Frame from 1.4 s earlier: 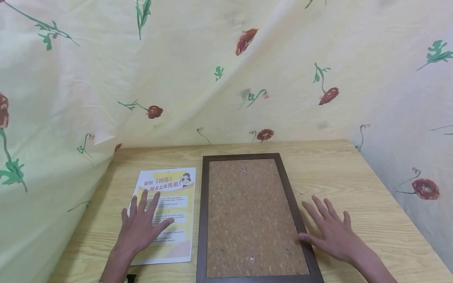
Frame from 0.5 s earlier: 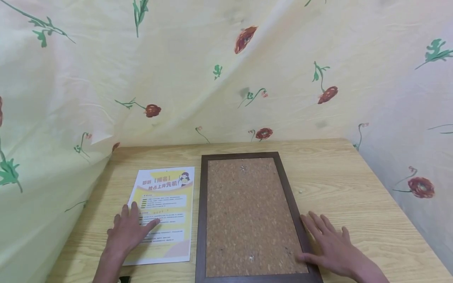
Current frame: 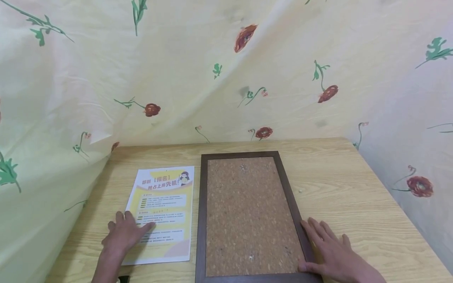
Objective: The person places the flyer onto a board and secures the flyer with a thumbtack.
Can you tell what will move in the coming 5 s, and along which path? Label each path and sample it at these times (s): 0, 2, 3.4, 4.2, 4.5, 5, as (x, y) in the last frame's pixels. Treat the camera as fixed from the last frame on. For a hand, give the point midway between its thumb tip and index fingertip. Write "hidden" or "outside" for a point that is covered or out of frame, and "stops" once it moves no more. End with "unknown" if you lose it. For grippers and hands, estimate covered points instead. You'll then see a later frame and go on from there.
yellow printed flyer: (161, 211) (161, 211) (152, 206) (149, 200) (152, 199) (157, 197)
left hand: (148, 218) (132, 226) (117, 213) (112, 211) (115, 210) (121, 208)
right hand: (307, 243) (306, 252) stops

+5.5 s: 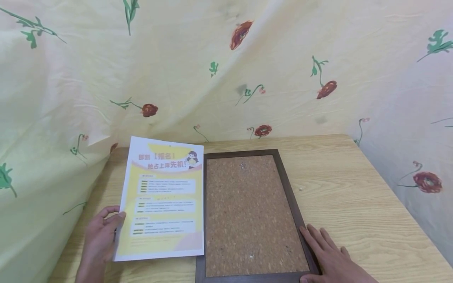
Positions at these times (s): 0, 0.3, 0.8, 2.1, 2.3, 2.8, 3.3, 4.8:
yellow printed flyer: (163, 197) (169, 199) (177, 201) (199, 201) (202, 202) (210, 203) (216, 203) (236, 203)
left hand: (131, 211) (138, 211) (146, 211) (170, 214) (174, 215) (181, 215) (188, 214) (210, 217)

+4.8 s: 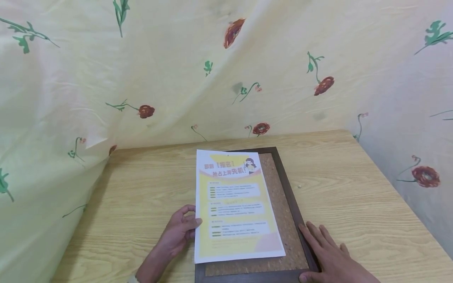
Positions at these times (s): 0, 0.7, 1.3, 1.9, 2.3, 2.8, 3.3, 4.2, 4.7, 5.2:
yellow printed flyer: (234, 202) (241, 202) (246, 204) (247, 207) stops
left hand: (209, 216) (215, 215) (222, 215) (223, 215) (224, 215) (225, 215) (221, 216) (205, 217) (203, 225) (210, 235)

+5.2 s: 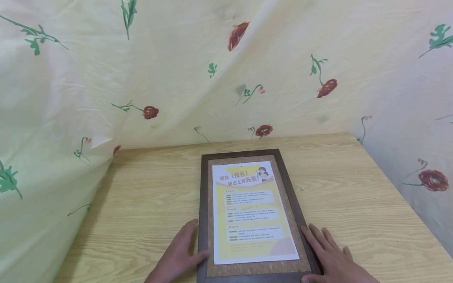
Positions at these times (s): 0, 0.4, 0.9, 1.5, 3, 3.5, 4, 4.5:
left hand: (212, 235) (218, 248) (220, 253) stops

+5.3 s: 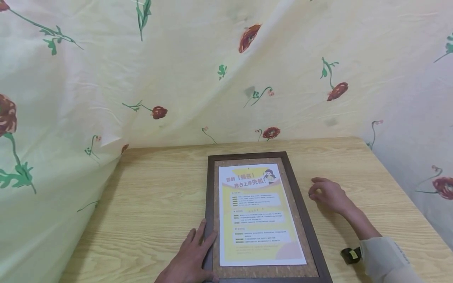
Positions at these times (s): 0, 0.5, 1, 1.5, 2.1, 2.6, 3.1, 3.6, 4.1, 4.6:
small thumbtack: (310, 193) (309, 193) (310, 193) (312, 187) (306, 179) (302, 176) (291, 170) (282, 163) (275, 161) (263, 159)
right hand: (317, 197) (318, 197) (319, 194) (320, 186) (315, 181) (311, 176) (299, 169) (289, 165) (282, 162) (271, 159)

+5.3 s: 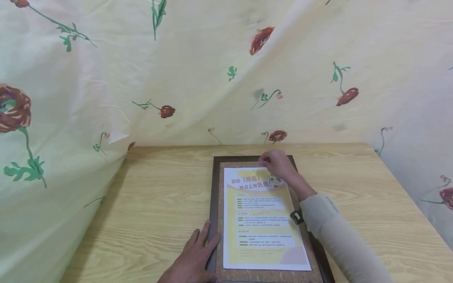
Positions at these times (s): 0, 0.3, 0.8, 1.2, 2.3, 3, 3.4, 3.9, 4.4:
small thumbtack: (259, 162) (256, 164) (254, 168) (253, 169) hidden hidden hidden hidden hidden
right hand: (267, 162) (264, 164) (262, 166) stops

